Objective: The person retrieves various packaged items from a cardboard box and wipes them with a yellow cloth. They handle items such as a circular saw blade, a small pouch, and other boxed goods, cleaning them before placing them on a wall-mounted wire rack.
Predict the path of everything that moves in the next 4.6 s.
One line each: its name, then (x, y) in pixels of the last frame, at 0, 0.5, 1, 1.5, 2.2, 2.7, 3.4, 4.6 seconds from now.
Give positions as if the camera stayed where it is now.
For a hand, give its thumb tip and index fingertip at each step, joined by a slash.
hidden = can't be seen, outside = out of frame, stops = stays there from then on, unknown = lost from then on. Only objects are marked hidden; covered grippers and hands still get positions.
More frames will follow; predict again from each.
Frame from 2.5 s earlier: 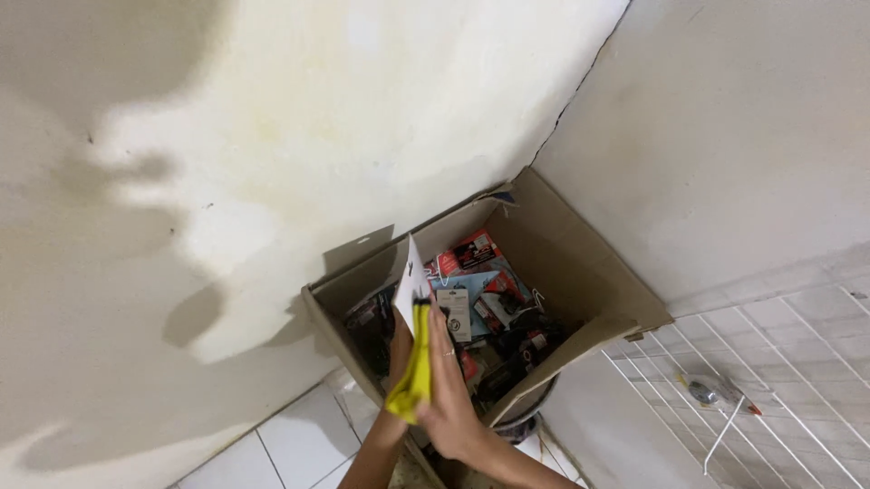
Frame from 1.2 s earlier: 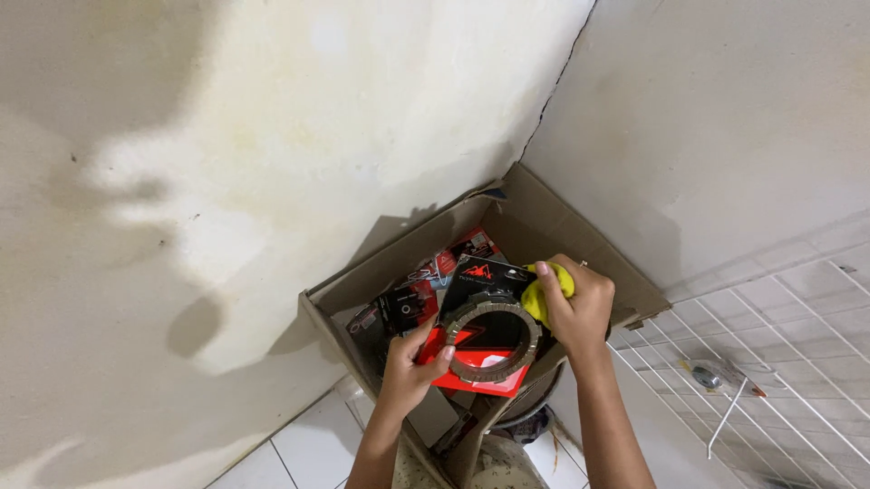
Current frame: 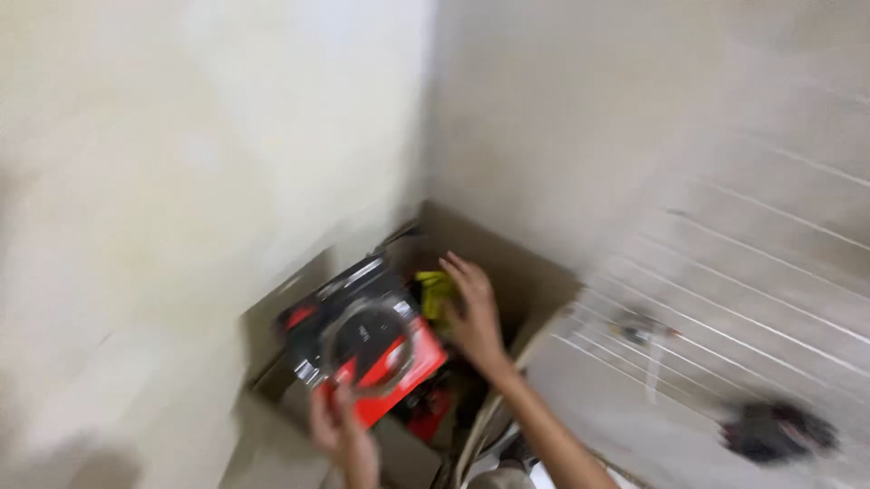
yellow and black cloth: (435, 293) (422, 299) (422, 299) (422, 299) (422, 299) (422, 299) (422, 299) (422, 307)
black and red clutch plate pack: (364, 340) (544, 319) outside hidden outside hidden hidden hidden

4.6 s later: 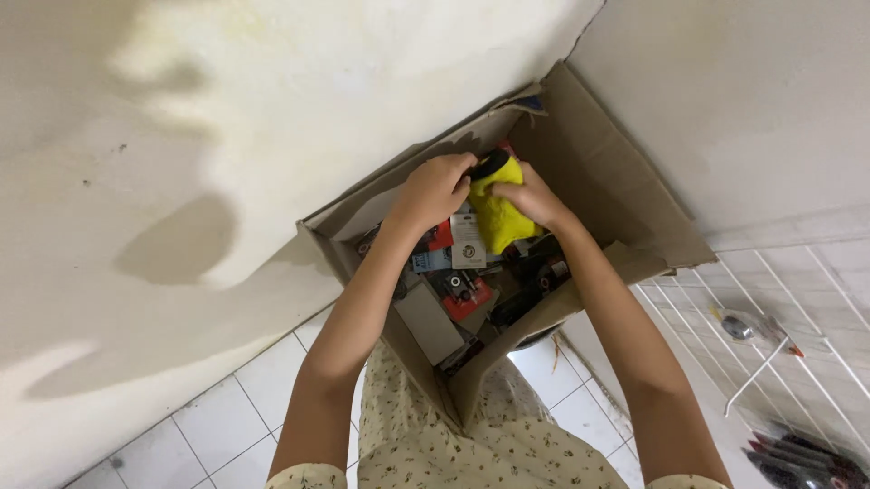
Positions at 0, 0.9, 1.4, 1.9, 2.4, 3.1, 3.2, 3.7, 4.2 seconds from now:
yellow and black cloth: (500, 204) (545, 220) (563, 225) (531, 236) (528, 231) (533, 206) (526, 203) (497, 241) (477, 258)
small pack of black springs: hidden hidden (499, 235) (486, 243) (468, 255) (486, 191) (486, 174) (406, 217) (428, 261)
left hand: (464, 179)/(472, 161) (451, 189)/(454, 172) (459, 201)/(466, 180) (453, 203)/(460, 177) (457, 229)/(469, 179) (506, 230)/(497, 144) (497, 196)/(497, 132) (360, 184)/(433, 184) (398, 240)/(415, 228)
right hand: (490, 193)/(485, 184) (489, 204)/(496, 207) (510, 226)/(516, 221) (489, 213)/(494, 207) (491, 238)/(477, 211) (544, 117)/(517, 125) (544, 123)/(521, 120) (495, 207)/(502, 212) (468, 247)/(470, 237)

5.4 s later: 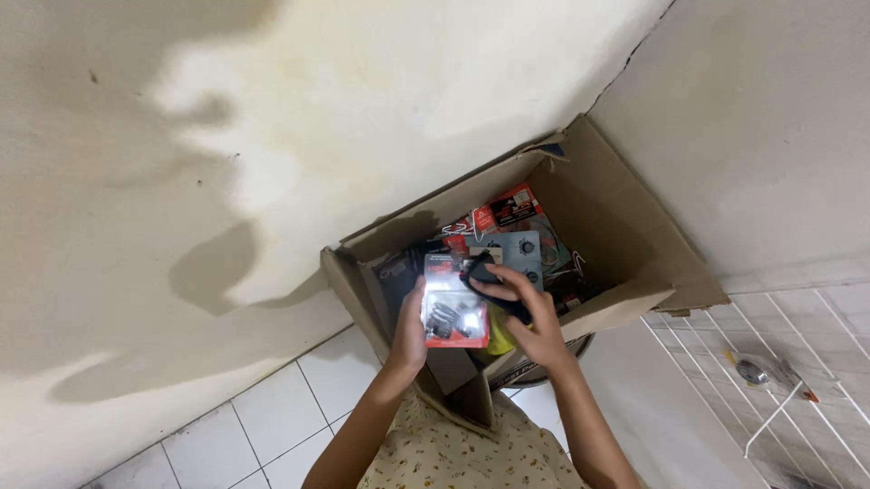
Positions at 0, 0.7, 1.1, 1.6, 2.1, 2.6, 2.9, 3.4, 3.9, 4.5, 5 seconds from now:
yellow and black cloth: (498, 302) (510, 301) (512, 299) (509, 301) (511, 353) (522, 342) (507, 348) (512, 344) (494, 354) (473, 372) (504, 334)
small pack of black springs: (455, 300) (467, 298) (472, 300) (463, 288) (464, 294) (463, 302) (456, 318) (455, 315) (431, 301) (440, 298) (448, 307)
left hand: (424, 280)/(447, 279) (448, 284)/(466, 290) (458, 286)/(476, 301) (430, 285)/(440, 259) (436, 282)/(456, 267) (448, 287)/(433, 267) (422, 310)/(434, 286) (420, 313)/(434, 289) (403, 314)/(416, 300) (409, 307)/(429, 315) (408, 311)/(427, 302)
right hand: (504, 312)/(492, 264) (501, 305)/(500, 274) (495, 301)/(506, 259) (505, 280)/(510, 265) (513, 332)/(512, 312) (527, 307)/(530, 293) (496, 316)/(494, 307) (498, 320)/(495, 316) (477, 345)/(474, 335) (452, 355)/(454, 350) (491, 313)/(486, 308)

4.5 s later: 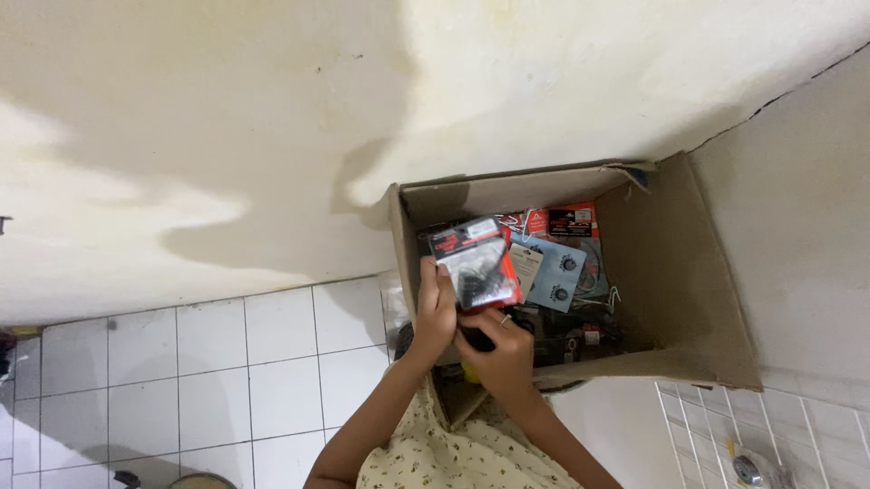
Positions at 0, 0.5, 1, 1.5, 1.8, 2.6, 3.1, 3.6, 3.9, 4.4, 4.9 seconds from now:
yellow and black cloth: (476, 348) (519, 325) (485, 334) (516, 336) (515, 332) (524, 322) (519, 308) (519, 314) (529, 318) (530, 326) (524, 331)
small pack of black springs: (474, 266) (477, 280) (479, 279) (479, 305) (481, 307) (484, 315) (486, 311) (482, 307) (482, 302) (480, 294) (477, 298)
left hand: (444, 263)/(458, 278) (439, 269)/(459, 268) (446, 270)/(466, 273) (460, 279)/(475, 282) (462, 280)/(476, 283) (469, 285)/(481, 276) (468, 289)/(483, 265) (464, 286)/(476, 262) (465, 286)/(477, 260) (457, 278)/(468, 255) (450, 272)/(466, 258)
right hand: (463, 325)/(466, 321) (515, 301)/(513, 294) (478, 309)/(473, 304) (500, 304)/(492, 302) (498, 302)/(490, 303) (495, 290)/(491, 282) (494, 272)/(496, 267) (501, 272)/(500, 267) (510, 276)/(511, 267) (504, 286)/(500, 280) (506, 298)/(491, 292)

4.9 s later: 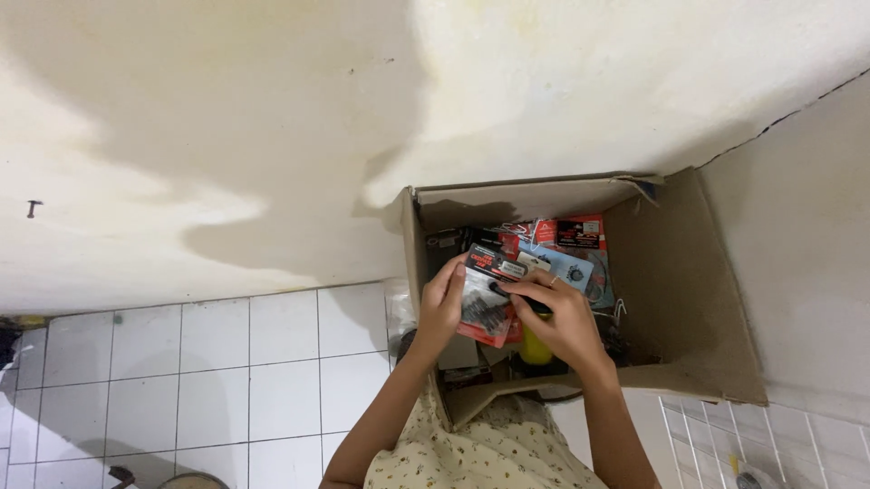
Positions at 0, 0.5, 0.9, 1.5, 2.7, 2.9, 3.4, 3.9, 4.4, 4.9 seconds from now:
yellow and black cloth: (534, 330) (528, 341) (517, 339) (497, 340) (502, 329) (510, 324) (507, 331) (501, 338) (487, 347) (488, 337)
small pack of black springs: (488, 296) (478, 274) (458, 283) (455, 275) (465, 291) (472, 297) (459, 294) (461, 299) (445, 278) (456, 276)
left hand: (463, 269)/(478, 257) (455, 263)/(463, 262) (452, 265)/(460, 256) (428, 263)/(464, 244) (431, 268)/(471, 247) (432, 267)/(471, 247) (408, 275)/(447, 250) (409, 269)/(456, 251) (388, 280)/(430, 263) (420, 291)/(435, 257)
right hand: (517, 297)/(503, 290) (517, 307)/(515, 297) (511, 306)/(507, 295) (478, 335)/(476, 316) (484, 303)/(476, 295) (500, 293)/(491, 288) (507, 287)/(497, 280) (509, 291)/(498, 283) (477, 329)/(480, 310) (472, 324)/(473, 308)

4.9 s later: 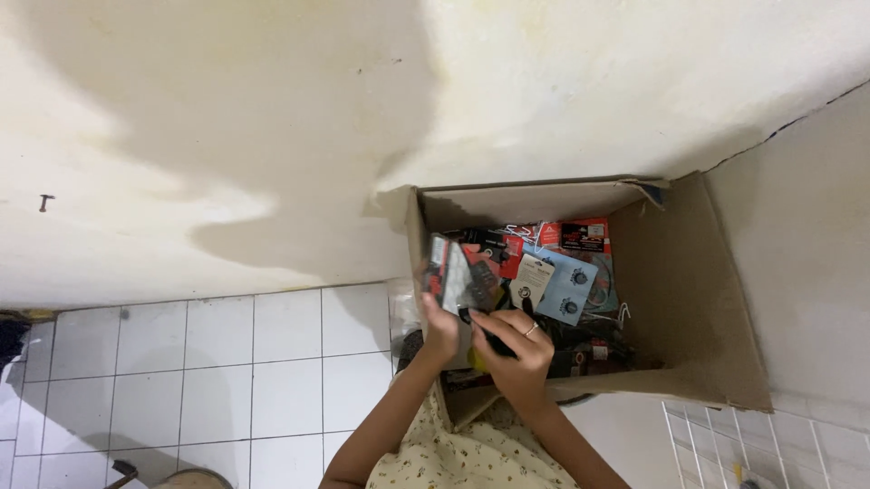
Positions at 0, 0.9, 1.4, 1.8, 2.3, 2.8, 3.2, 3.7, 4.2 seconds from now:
yellow and black cloth: (491, 341) (493, 318) (502, 321) (506, 325) (491, 347) (580, 281) (486, 283) (490, 293) (512, 289)
small pack of black springs: (459, 280) (458, 284) (459, 290) (455, 291) (463, 288) (482, 305) (460, 336) (465, 315) (478, 308)
left hand: (423, 293)/(440, 260) (409, 272)/(438, 255) (411, 265)/(445, 245) (408, 276)/(445, 255) (411, 271)/(448, 271) (444, 261)/(458, 266) (433, 271)/(466, 260) (458, 276)/(483, 293) (461, 288)/(487, 270)
right hand: (475, 328)/(476, 312) (481, 307)/(474, 296) (495, 294)/(489, 275) (488, 319)/(482, 296) (486, 325)/(482, 309) (628, 285)/(661, 255) (466, 319)/(476, 297) (474, 316)/(483, 279) (492, 296)/(512, 257)

